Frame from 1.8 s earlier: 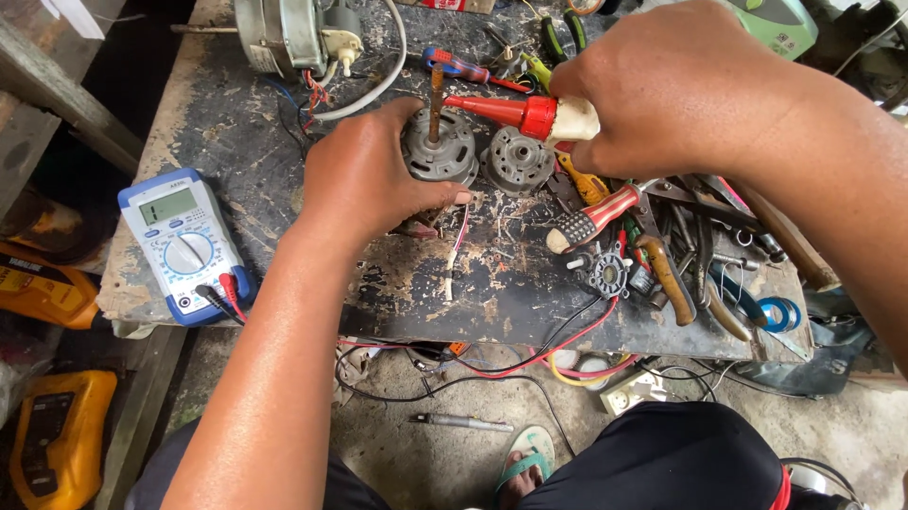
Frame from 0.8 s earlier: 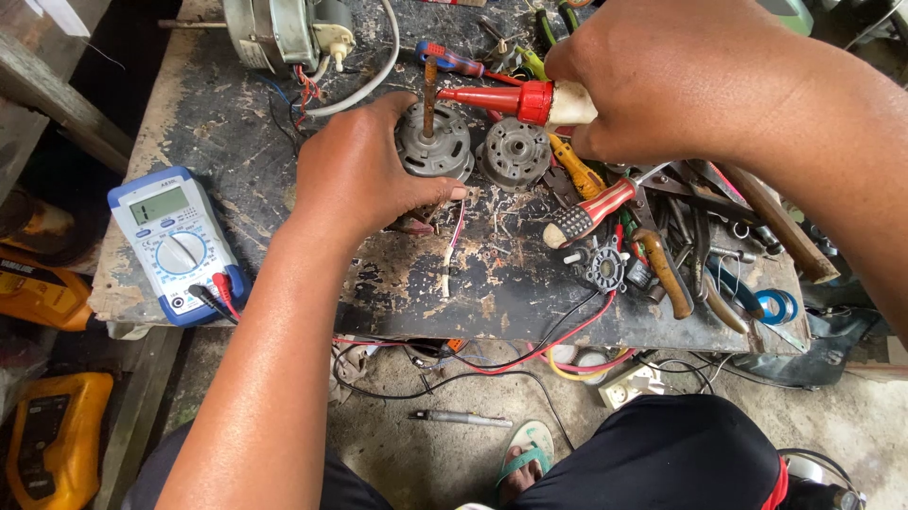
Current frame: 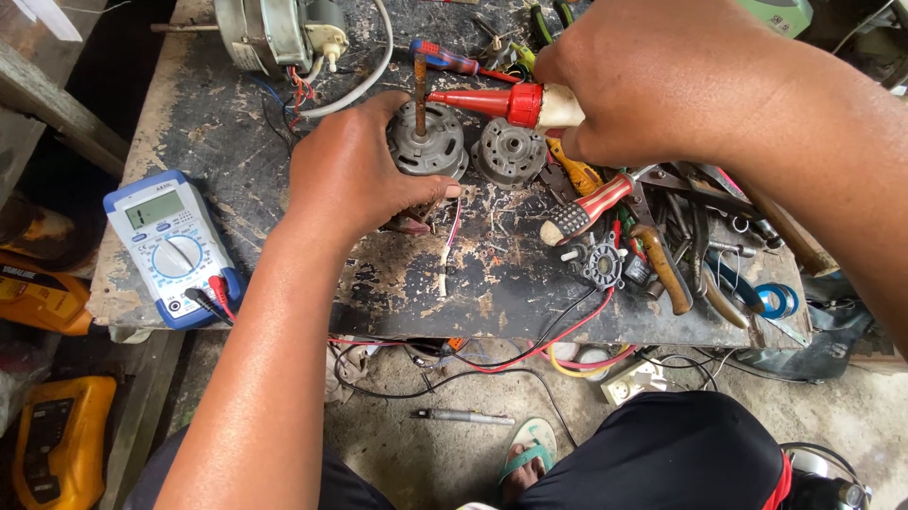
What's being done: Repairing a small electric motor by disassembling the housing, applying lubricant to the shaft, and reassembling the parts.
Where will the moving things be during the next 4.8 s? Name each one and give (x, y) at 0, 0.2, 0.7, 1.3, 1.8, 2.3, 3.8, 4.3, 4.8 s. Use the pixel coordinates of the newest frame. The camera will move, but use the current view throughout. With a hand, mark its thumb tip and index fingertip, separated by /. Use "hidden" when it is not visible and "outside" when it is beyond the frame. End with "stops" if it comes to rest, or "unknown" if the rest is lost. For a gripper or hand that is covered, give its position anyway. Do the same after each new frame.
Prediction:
white oil bottle with red nozzle: (548, 106) (546, 112) (538, 131) (533, 143) (563, 94) outside (656, 41) stops
grey motor end housing with rotor and rusty shaft: (426, 139) (426, 140) (427, 141) (427, 142) (427, 138) (425, 137) (381, 106) (405, 133) (428, 149)
left hand: (454, 195)/(415, 119) (455, 195)/(416, 115) (454, 194)/(415, 121) (454, 194)/(417, 122) (453, 194)/(415, 111) (458, 192)/(401, 106) (424, 149)/(363, 90) (443, 197)/(407, 84) (476, 184)/(413, 118)
right hand: (577, 135)/(578, 112) (574, 138)/(576, 115) (568, 157)/(569, 134) (554, 170)/(564, 137) (565, 134)/(585, 108) outside (483, 198)/(473, 168) (396, 192)/(368, 141) (410, 191)/(437, 197)

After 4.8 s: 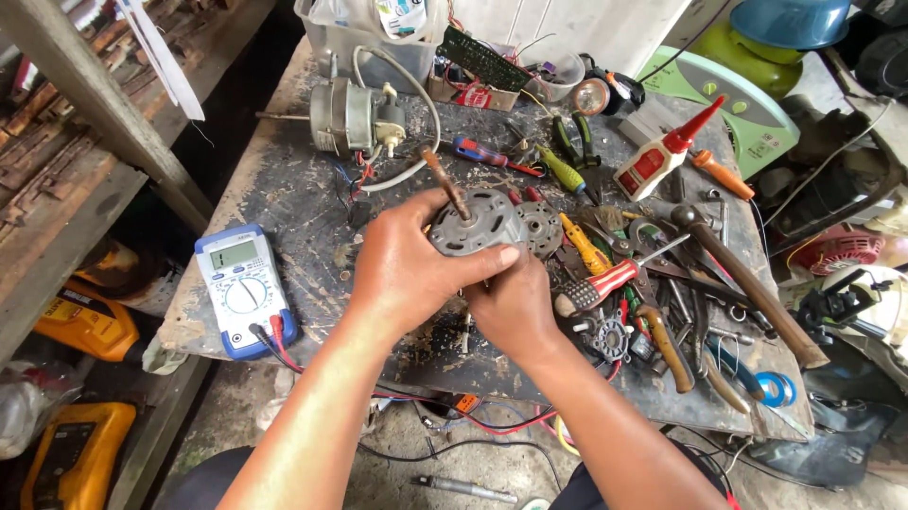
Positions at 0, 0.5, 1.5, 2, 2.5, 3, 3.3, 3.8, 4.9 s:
grey motor end housing with rotor and rusty shaft: (475, 227) (484, 241) (482, 237) (483, 240) (468, 238) (477, 235) (476, 237) (473, 247) (460, 247)
left hand: (516, 258)/(467, 203) (512, 282)/(485, 214) (507, 284)/(480, 211) (497, 249)/(476, 221) (460, 222)/(469, 252) (463, 225)/(473, 255) (473, 226)/(482, 240) (503, 279)/(469, 230) (501, 280)/(460, 223)
right hand: (454, 258)/(476, 265) (484, 286)/(468, 287) (493, 270)/(478, 273) (482, 277)/(508, 245) (464, 271)/(493, 248) (472, 268)/(492, 238) (481, 256)/(473, 268) (477, 270)/(476, 267) (682, 226)/(704, 204)

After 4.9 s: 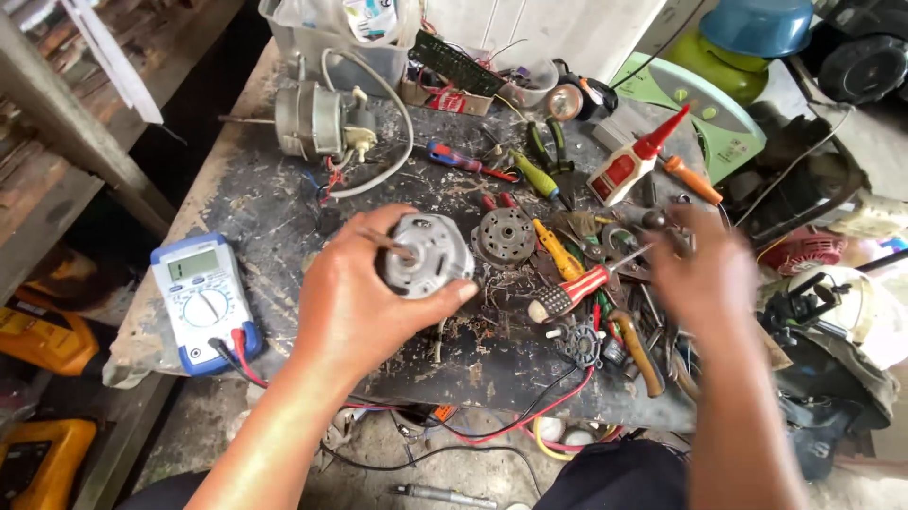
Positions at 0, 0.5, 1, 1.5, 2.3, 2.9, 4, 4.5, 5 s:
grey motor end housing with rotor and rusty shaft: (424, 256) (443, 259) (451, 273) (434, 263) (452, 272) (439, 252) (450, 267) (436, 278) (430, 274)
ball-peen hammer with wooden handle: (661, 227) (742, 230) (546, 293) (519, 324) (553, 305) (722, 292) (658, 302) stops
left hand: (465, 289)/(424, 231) (483, 296)/(410, 228) (490, 316)/(425, 257) (496, 311)/(425, 244) (497, 322)/(440, 256) (483, 287)/(413, 193) (447, 259)/(439, 240) (421, 260)/(421, 281) (419, 245)/(415, 290)
right hand: (649, 232)/(671, 210) (731, 261)/(742, 240) (580, 321)/(557, 239) (597, 350)/(561, 266) (612, 344)/(601, 243) (698, 295)/(746, 207) (454, 302)/(443, 290) (443, 309)/(467, 270) (445, 299)/(457, 264)

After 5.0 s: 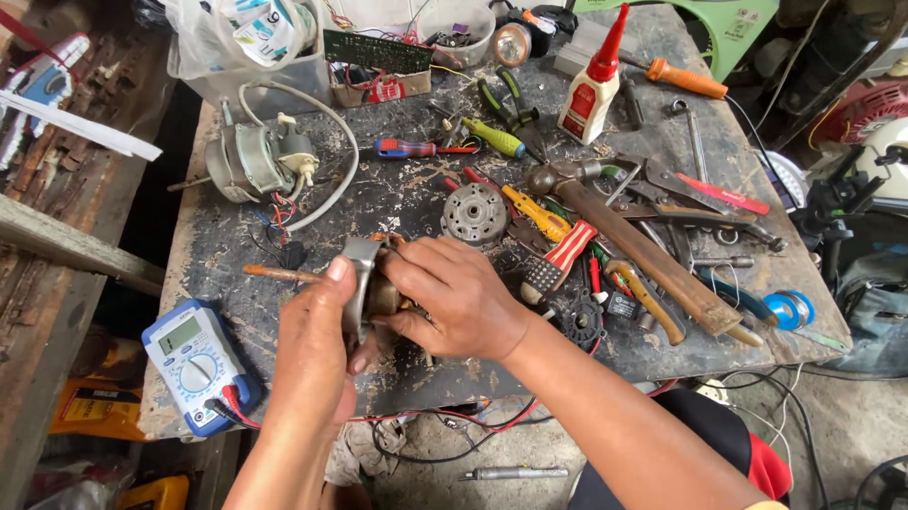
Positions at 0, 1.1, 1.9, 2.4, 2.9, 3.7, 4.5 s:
white oil bottle with red nozzle: (592, 99) (592, 99) (591, 98) (540, 130) (455, 305) (487, 275) (496, 207)
grey motor end housing with rotor and rusty shaft: (363, 290) (338, 274) (261, 268) (281, 262) (301, 260) (329, 280) (367, 273)
left hand: (345, 264)/(358, 309) (302, 283)/(328, 248) (177, 299)/(249, 232) (208, 289)/(267, 234) (230, 285)/(297, 233) (268, 253)/(354, 253) (322, 243)/(382, 254)
right hand: (379, 315)/(388, 273) (584, 152)/(629, 95) (579, 114)/(593, 82) (530, 180)/(547, 145) (482, 342)/(489, 302) (515, 318)/(512, 280) (521, 233)/(487, 186)

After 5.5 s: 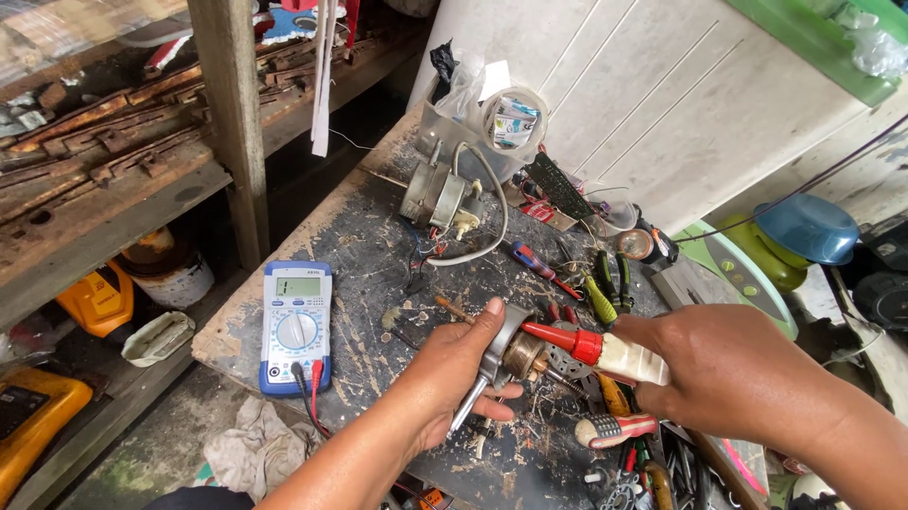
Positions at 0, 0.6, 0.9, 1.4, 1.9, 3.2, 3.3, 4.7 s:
white oil bottle with red nozzle: (619, 354) (630, 355) (628, 357) (686, 326) (696, 320) (690, 329) stops
grey motor end housing with rotor and rusty shaft: (509, 344) (510, 341) (510, 337) (501, 326) (496, 318) (511, 332) stops
left hand: (499, 303)/(522, 340) (499, 302)/(523, 331) (499, 300)/(523, 330) (489, 296)/(509, 320) (485, 290)/(504, 311) (503, 306)/(506, 334) (505, 307)/(507, 334) (495, 318)/(501, 335)
right hand: (649, 392)/(631, 353) (661, 392)/(653, 355) (647, 393)/(633, 344) (681, 349)/(681, 309) (683, 329)/(708, 310) (518, 364)/(533, 337) (505, 364)/(530, 338) (515, 368)/(525, 354)

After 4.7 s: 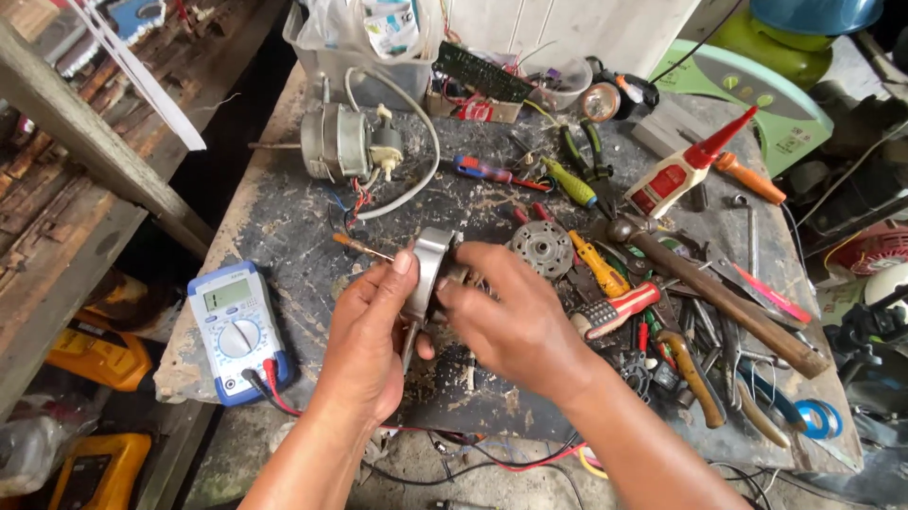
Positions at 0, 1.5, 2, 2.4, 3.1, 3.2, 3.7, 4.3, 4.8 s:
grey motor end housing with rotor and rusty shaft: (431, 272) (465, 285) (457, 290) (450, 292) (446, 283) (438, 286) (422, 272) (401, 268) (419, 279)
ball-peen hammer with wooden handle: (709, 290) (709, 290) (709, 290) (709, 290) (709, 290) (709, 290) (709, 290) (662, 275) (609, 361)
left hand: (408, 262)/(429, 275) (444, 316)/(449, 228) (441, 333)/(448, 238) (434, 330)/(438, 245) (427, 289)/(439, 235) (403, 255)/(434, 245) (371, 231)/(439, 240) (336, 238)/(417, 244) (340, 245)/(418, 253)
right hand: (447, 306)/(453, 287) (477, 324)/(493, 287) (452, 335)/(465, 282) (450, 329)/(458, 285) (446, 333)/(471, 273) (436, 338)/(459, 261) (590, 227)/(590, 186) (645, 296)/(662, 287) (568, 365)/(594, 301)

